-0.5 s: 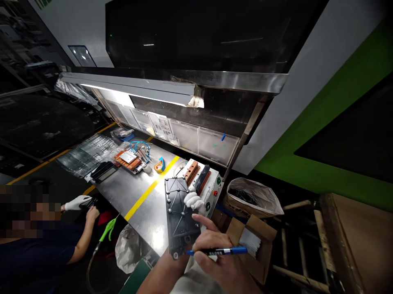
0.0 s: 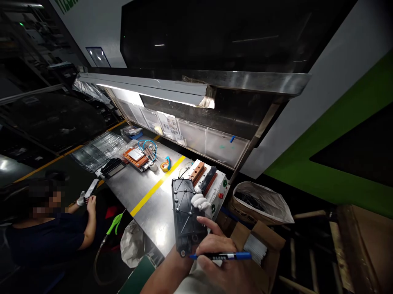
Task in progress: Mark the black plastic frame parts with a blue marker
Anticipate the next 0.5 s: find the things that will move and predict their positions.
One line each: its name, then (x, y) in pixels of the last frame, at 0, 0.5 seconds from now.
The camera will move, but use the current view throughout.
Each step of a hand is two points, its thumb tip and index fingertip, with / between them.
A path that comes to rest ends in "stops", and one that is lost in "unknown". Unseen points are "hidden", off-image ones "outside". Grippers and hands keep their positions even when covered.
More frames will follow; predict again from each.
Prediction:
blue marker: (222, 256) (249, 227)
right hand: (199, 255)/(196, 260) (233, 216)/(226, 217)

